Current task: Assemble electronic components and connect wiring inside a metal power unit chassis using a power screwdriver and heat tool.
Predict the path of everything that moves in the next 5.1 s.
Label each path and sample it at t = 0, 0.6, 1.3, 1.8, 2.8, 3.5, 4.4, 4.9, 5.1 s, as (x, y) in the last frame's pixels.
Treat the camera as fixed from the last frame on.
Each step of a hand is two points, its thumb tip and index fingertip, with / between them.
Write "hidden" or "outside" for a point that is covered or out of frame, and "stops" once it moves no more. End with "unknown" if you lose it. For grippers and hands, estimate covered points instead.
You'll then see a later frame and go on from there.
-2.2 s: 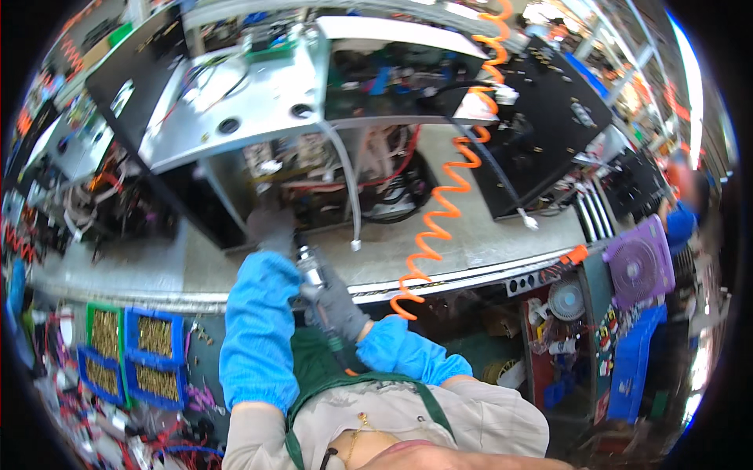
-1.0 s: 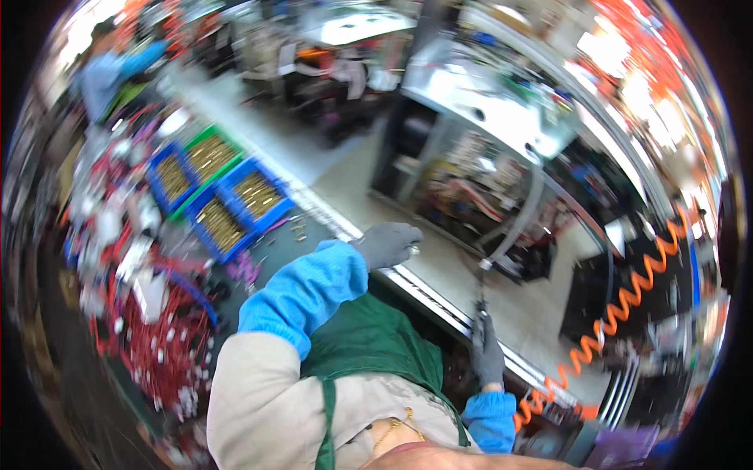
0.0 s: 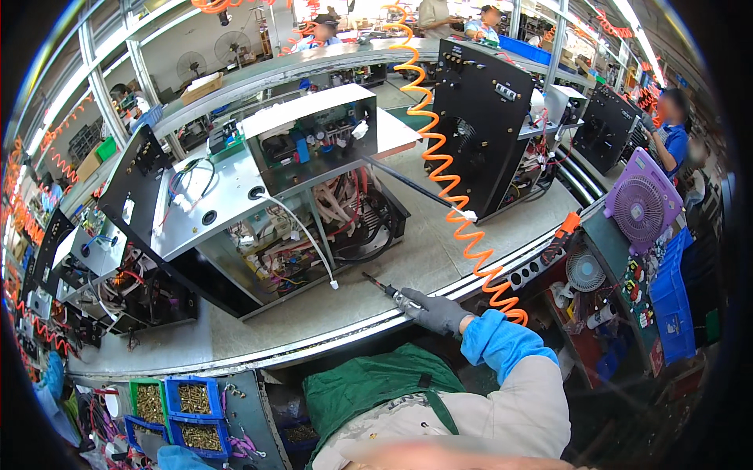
silver pneumatic screwdriver: (408, 304) (426, 314) (437, 317) (430, 316) (418, 321) (435, 317) (440, 294) (448, 291) (447, 286)
left hand: (141, 428)/(139, 426) (155, 383)/(157, 379) (160, 316)/(168, 310) (128, 437)/(137, 427) (151, 394)/(152, 396) (172, 320)/(174, 307) (364, 211)/(378, 220) (382, 203)/(388, 216) (384, 199)/(390, 210)
right hand: (408, 313)/(404, 293) (427, 318)/(422, 299) (438, 322)/(433, 302) (433, 314)/(429, 296) (420, 327)/(419, 306) (448, 314)/(435, 300) (449, 323)/(437, 271) (469, 308)/(439, 270) (467, 304)/(441, 261)

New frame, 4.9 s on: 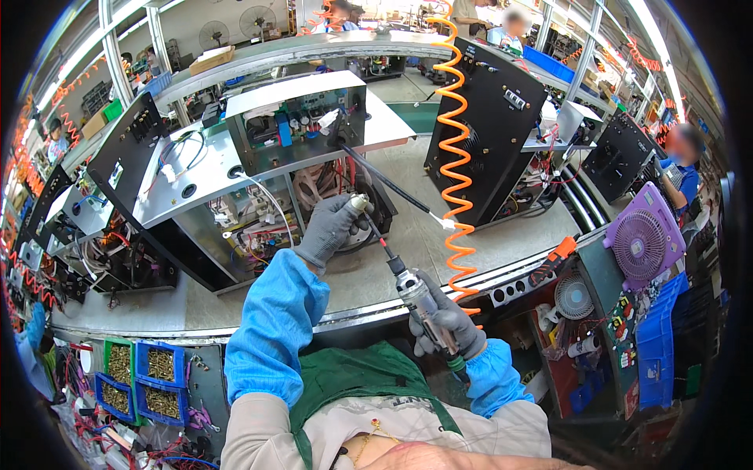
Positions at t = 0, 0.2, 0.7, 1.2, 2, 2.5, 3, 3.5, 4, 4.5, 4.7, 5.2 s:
silver pneumatic screwdriver: (419, 300) (418, 294) (433, 215) (427, 208) (415, 199) (405, 192) (401, 183) (403, 188) (408, 200) stops
short black cable with white connector: (338, 121) (338, 121) (303, 105) (304, 102) (310, 107) (301, 102) (318, 109) (318, 109) (296, 94) (295, 93) (293, 97) (291, 107)
left hand: (363, 198)/(369, 212) (365, 194)/(371, 206) (346, 143)/(328, 123) (347, 139)/(344, 122) (353, 124)/(343, 127) (352, 120)/(343, 123) (320, 196)/(329, 181) (330, 181)/(342, 152) (340, 130)/(339, 124) (339, 130)/(337, 138) (340, 131)/(339, 135) (342, 142)/(342, 133)
right hand: (436, 322)/(414, 276) (434, 318)/(418, 267) (444, 241)/(427, 185) (437, 235)/(423, 177) (404, 215)/(397, 160) (408, 177)/(399, 151) (403, 172)/(399, 143) (403, 184)/(399, 149) (398, 192)/(393, 153) (403, 207)/(398, 161) (405, 205)/(398, 162) (398, 215)/(390, 169)

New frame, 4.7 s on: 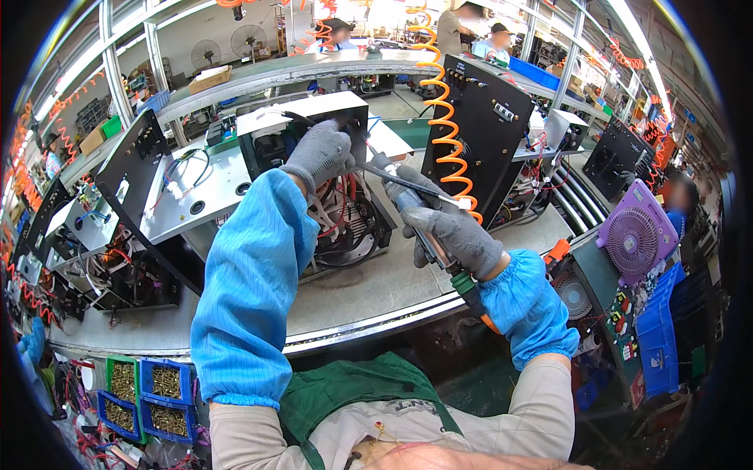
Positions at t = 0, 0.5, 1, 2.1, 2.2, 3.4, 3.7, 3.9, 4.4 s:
silver pneumatic screwdriver: (415, 211) (410, 212) (414, 199) (413, 190) (414, 192) (423, 289) (422, 288) (422, 283) (428, 277)
short black cable with white connector: (299, 117) (298, 127) (325, 130) stops
left hand: (342, 150)/(341, 154) (346, 160)/(345, 152) (333, 219)/(337, 228) (317, 242)/(331, 230) (322, 239)/(335, 228) (345, 194)/(355, 205) (349, 198)/(358, 205) (341, 194)/(356, 199) (351, 189)/(349, 181)
right hand: (410, 217)/(400, 177) (403, 226)/(394, 184) (403, 194)/(395, 163) (398, 201)/(394, 161) (398, 200)/(393, 158) (434, 323)/(420, 265) (437, 318)/(419, 262) (435, 309)/(420, 256) (442, 300)/(429, 252)

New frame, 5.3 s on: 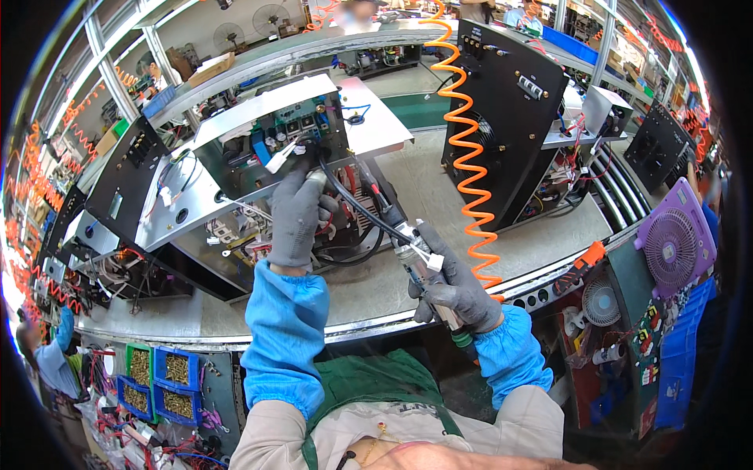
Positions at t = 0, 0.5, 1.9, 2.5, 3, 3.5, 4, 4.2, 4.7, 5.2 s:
silver pneumatic screwdriver: (421, 264) (422, 255) (389, 220) (435, 285) (415, 308) (426, 266) (427, 264) (433, 245) (421, 229) (440, 303)
long black cable with white connector: (369, 215) (360, 218) (354, 212) (334, 198) (262, 225) stops
short black cable with white connector: (304, 143) (345, 142) (346, 131) (327, 133) (307, 136) stops
left hand: (314, 176)/(321, 168) (337, 167)/(330, 161) (352, 170)/(342, 158) (337, 200)/(334, 154) (318, 292)/(331, 282) (328, 308)/(335, 303) (331, 320)/(340, 312) (332, 320)/(342, 310) (336, 318)/(341, 309) (368, 294)/(378, 294)
right hand: (426, 299)/(418, 229) (433, 293)/(425, 219) (404, 235)/(391, 186) (444, 305)/(437, 251) (421, 307)/(416, 282) (439, 291)/(414, 255) (435, 286)/(422, 251) (457, 262)/(423, 242) (453, 233)/(415, 229) (455, 334)/(434, 287)

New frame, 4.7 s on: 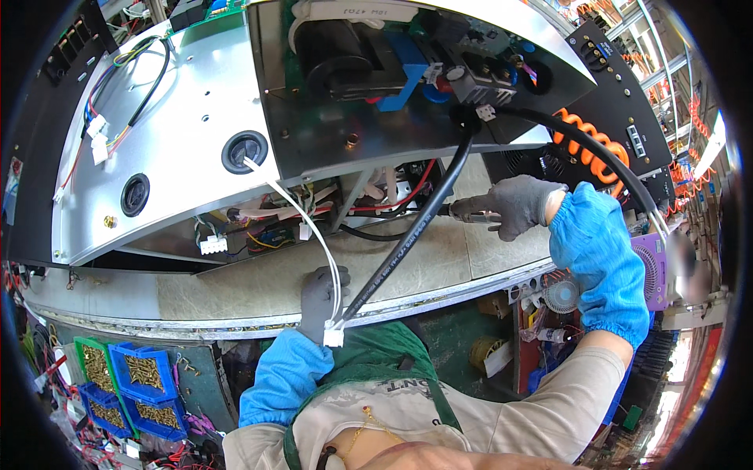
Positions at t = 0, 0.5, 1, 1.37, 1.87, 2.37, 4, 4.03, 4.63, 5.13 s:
silver pneumatic screwdriver: (473, 214) (483, 302) (449, 330) (450, 333) (453, 333) (493, 314) (521, 258) (521, 257) (543, 272) (554, 281)
short black cable with white connector: (588, 143) (588, 143) (588, 143) (588, 143) (588, 143) (588, 143) (390, 87) (392, 87) (424, 108) (448, 130)
left hand: (338, 290)/(346, 281) (388, 270)/(395, 268) (377, 250)/(385, 245) (384, 250)/(395, 246) (405, 235)/(404, 240) (501, 225)/(521, 206) (468, 148)/(450, 107) (469, 148)/(452, 106) (471, 152)/(459, 114) (468, 164)/(452, 118)
right hand: (511, 232)/(464, 209) (492, 335)/(477, 283) (454, 368)/(451, 315) (453, 370)/(453, 312) (456, 371)/(454, 312) (496, 356)/(503, 278) (528, 296)/(519, 213) (526, 296)/(518, 214) (566, 300)/(541, 205) (585, 290)/(556, 203)

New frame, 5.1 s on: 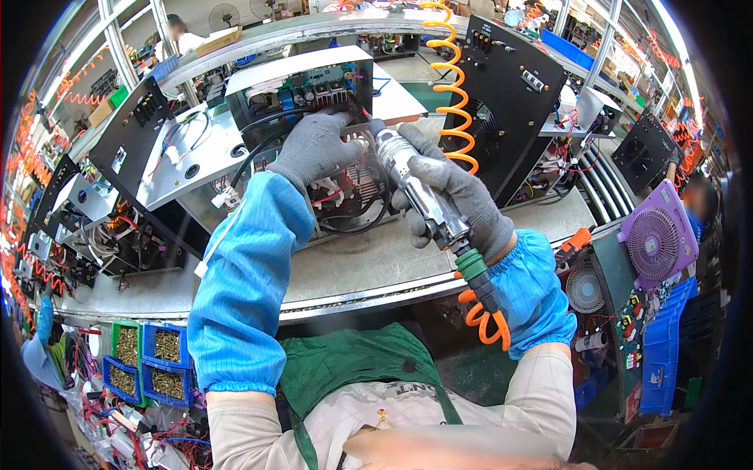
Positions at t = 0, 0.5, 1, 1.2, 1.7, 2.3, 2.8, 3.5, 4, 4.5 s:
silver pneumatic screwdriver: (415, 182) (410, 178) (483, 291) (479, 294) hidden hidden hidden hidden hidden (414, 316)
long black cable with white connector: (253, 155) (253, 155) (253, 155) (253, 155) (253, 155) (253, 155) (253, 155) (253, 155) (211, 159) hidden
short black cable with white connector: (282, 114) (275, 114) (267, 116) (267, 116) (267, 116) (267, 116) (267, 116) (267, 116) hidden hidden
white cable with small connector: (229, 221) (229, 221) (229, 221) (229, 221) (229, 221) (229, 221) (229, 221) (229, 221) (182, 195) (216, 130)
left hand: (358, 144)/(351, 125) (359, 147)/(352, 122) (342, 290)/(346, 286) (342, 279)/(344, 271) (350, 180)/(344, 172) (358, 262)/(346, 236) (202, 262)/(176, 253) (213, 258)/(184, 244) (211, 258)/(187, 242) (205, 261)/(186, 245)
right hand: (419, 166)/(402, 136) (421, 204)/(408, 158) (486, 297)/(489, 295) (478, 283)/(479, 280) (369, 225)/(376, 218) (377, 239)/(378, 231) (401, 150)/(412, 120) (394, 148)/(395, 118) (237, 182)/(223, 126) (216, 101)/(243, 85)

